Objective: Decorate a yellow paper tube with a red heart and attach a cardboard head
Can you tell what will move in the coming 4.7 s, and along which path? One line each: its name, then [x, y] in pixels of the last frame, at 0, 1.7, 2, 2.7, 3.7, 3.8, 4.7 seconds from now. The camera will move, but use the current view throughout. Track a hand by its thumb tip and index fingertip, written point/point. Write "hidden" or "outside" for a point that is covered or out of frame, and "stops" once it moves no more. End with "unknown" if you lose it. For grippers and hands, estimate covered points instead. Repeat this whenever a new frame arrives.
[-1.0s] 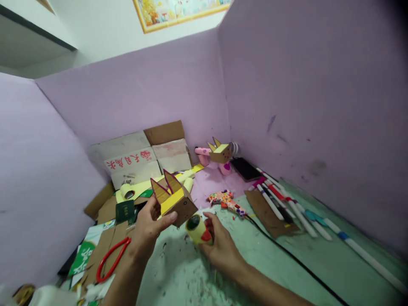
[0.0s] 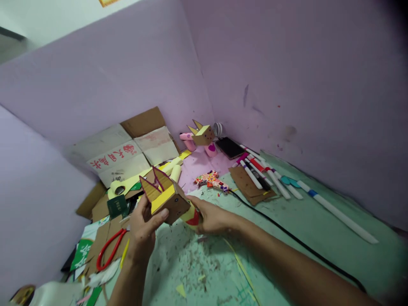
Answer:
yellow paper tube with red heart: [191, 216] [133, 262] [137, 258] [147, 250] [146, 253] [149, 249] [121, 243]
cardboard animal head with pointed ears: [170, 203] [177, 204] [177, 203] [188, 190] [187, 190] [188, 189] [190, 189]
left hand: [168, 208]/[162, 185] [182, 230]/[167, 191] unknown
right hand: [194, 235]/[179, 204] [174, 215]/[173, 187] [174, 215]/[175, 186] [185, 191]/[186, 180] [184, 195]/[184, 180] [186, 189]/[187, 177] [193, 178]/[184, 186]

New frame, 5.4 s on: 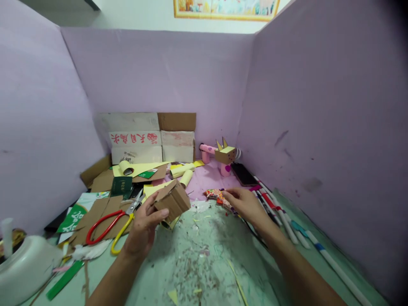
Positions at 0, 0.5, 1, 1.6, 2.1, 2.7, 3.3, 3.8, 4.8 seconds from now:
cardboard animal head with pointed ears: [173, 201] [175, 204] [183, 212] [172, 206] [174, 208] [175, 210] [175, 209] [173, 209] [178, 212]
colorful patterned glue gun: [218, 197] [222, 184] [228, 187] [219, 204] [216, 208] [216, 208] [216, 209] [216, 208] [217, 191]
left hand: [169, 209]/[165, 190] [171, 212]/[170, 193] [176, 220]/[175, 194] [167, 215]/[164, 190] [168, 218]/[168, 190] [167, 219]/[169, 190] [169, 219]/[169, 190] [168, 218]/[168, 190] [171, 225]/[173, 196]
right hand: [217, 196]/[218, 203] [220, 198]/[227, 200] [222, 204]/[225, 208] [217, 221]/[213, 215] [216, 223]/[220, 229] [214, 224]/[212, 228] [212, 225]/[215, 230] [214, 223]/[215, 229] [215, 189]/[217, 194]

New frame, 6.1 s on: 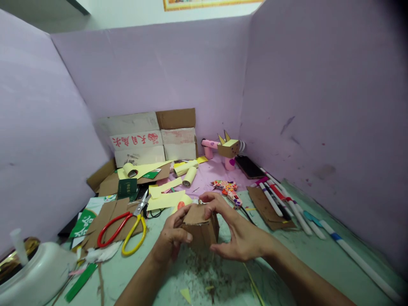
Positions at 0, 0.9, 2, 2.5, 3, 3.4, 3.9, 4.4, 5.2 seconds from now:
cardboard animal head with pointed ears: [200, 226] [192, 210] [194, 212] [195, 212] [202, 203] [196, 209] [196, 210] [190, 205] [199, 230]
left hand: [188, 239]/[195, 208] [195, 225]/[177, 200] [202, 222]/[174, 209] [202, 223]/[174, 210] [203, 223]/[180, 202] [198, 220]/[191, 201] [198, 221]/[189, 201] [185, 209]/[185, 206] [188, 208]/[195, 221]
right hand: [211, 253]/[206, 221] [214, 220]/[207, 193] [201, 229]/[210, 195] [206, 225]/[213, 196] [214, 204]/[216, 195] [206, 217]/[214, 196] [209, 217]/[213, 195] [216, 217]/[216, 191] [205, 256]/[193, 218]

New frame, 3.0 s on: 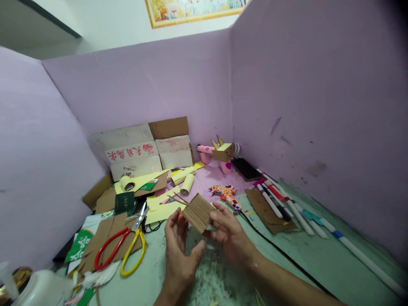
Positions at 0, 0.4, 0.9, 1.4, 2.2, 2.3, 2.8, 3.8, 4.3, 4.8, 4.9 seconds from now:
cardboard animal head with pointed ears: [199, 213] [193, 220] [193, 221] [186, 217] [198, 242] [199, 243] [202, 234] [205, 231] [206, 233] [210, 229] [210, 229]
scissors with red and yellow handles: [126, 243] [126, 243] [126, 243] [126, 243] [126, 243] [126, 243] [126, 243] [126, 243] [129, 244] [117, 239] [115, 238]
left hand: [201, 235]/[177, 214] [196, 232]/[188, 211] [195, 233]/[186, 212] [181, 222]/[183, 218] [186, 220]/[194, 232] [184, 218]/[194, 230] [194, 256]/[196, 216] [144, 230]/[140, 215] [132, 251]/[131, 236] unknown
right hand: [210, 213]/[213, 203] [203, 228]/[211, 204] [205, 228]/[210, 204] [214, 227]/[212, 199] [205, 270]/[189, 232] [205, 270]/[191, 232] [203, 262]/[197, 218] [203, 254]/[200, 197] [207, 257]/[201, 200] [211, 254]/[203, 197] [211, 251]/[203, 197]

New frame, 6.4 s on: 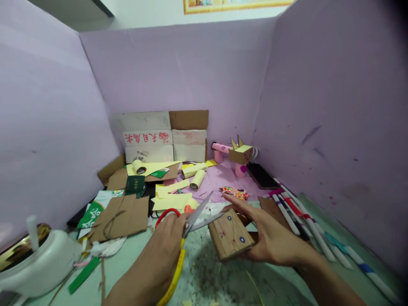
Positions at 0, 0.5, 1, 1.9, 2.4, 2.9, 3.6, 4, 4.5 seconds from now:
cardboard animal head with pointed ears: [230, 234] [230, 237] [231, 238] [230, 236] [225, 234] [223, 238] [196, 222] [207, 229] [227, 211]
scissors with red and yellow handles: [178, 238] [184, 242] [183, 243] [183, 245] [166, 236] [166, 241] [165, 250] [176, 259] [174, 242]
left hand: [177, 248]/[193, 218] [177, 257]/[194, 223] [174, 251]/[194, 225] [173, 252]/[192, 231] [184, 221]/[180, 223] unknown
right hand: [233, 260]/[220, 196] [233, 257]/[221, 195] [233, 257]/[222, 192] [232, 253]/[223, 192] [227, 254]/[221, 192] [227, 253]/[220, 194] [215, 248]/[226, 210] [216, 243]/[225, 208] [233, 220]/[235, 191]

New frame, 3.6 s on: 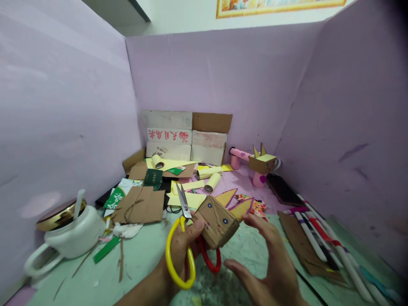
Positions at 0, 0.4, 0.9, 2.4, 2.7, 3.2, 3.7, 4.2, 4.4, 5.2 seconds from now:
cardboard animal head with pointed ears: [215, 222] [226, 231] [248, 218] [204, 213] [201, 211] [211, 222] [214, 225] [193, 206] [195, 208] [211, 222]
scissors with red and yellow handles: [189, 241] [199, 252] [193, 237] [183, 234] [182, 235] [190, 246] [193, 247] [179, 235] [180, 235] [184, 231]
left hand: [204, 220]/[203, 215] [218, 236]/[222, 223] [210, 224]/[207, 232] [193, 206]/[197, 204] [188, 206]/[197, 204] [201, 218]/[206, 212] [206, 219]/[210, 215] [185, 208]/[201, 210] [190, 209]/[202, 211] [206, 222]/[194, 208]
right hand: [232, 252]/[250, 216] [233, 247]/[248, 214] [252, 227]/[260, 199] [243, 228]/[228, 215] [236, 235]/[229, 216] [228, 239]/[235, 236] [244, 230]/[243, 247] [237, 235]/[232, 243] [237, 235]/[235, 223] [234, 236]/[234, 214]

